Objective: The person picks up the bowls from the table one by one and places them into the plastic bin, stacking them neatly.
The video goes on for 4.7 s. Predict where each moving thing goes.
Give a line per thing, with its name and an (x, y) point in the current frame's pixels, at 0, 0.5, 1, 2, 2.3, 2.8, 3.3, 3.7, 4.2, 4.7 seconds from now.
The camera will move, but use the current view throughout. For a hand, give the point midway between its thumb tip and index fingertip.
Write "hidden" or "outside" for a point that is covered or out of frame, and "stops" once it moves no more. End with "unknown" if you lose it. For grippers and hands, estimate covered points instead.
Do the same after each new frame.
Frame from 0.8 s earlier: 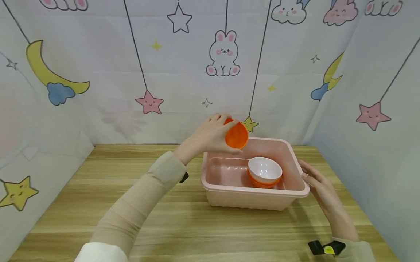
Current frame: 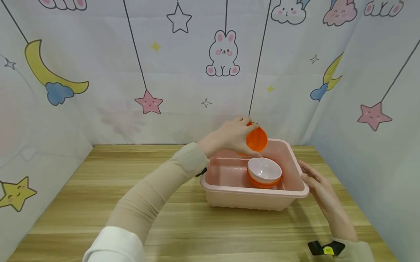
small orange bowl: (253, 138) (265, 146) (266, 152) (269, 162) (268, 163) (268, 165) stops
left hand: (256, 141) (267, 149) (270, 152) (273, 161) (273, 164) stops

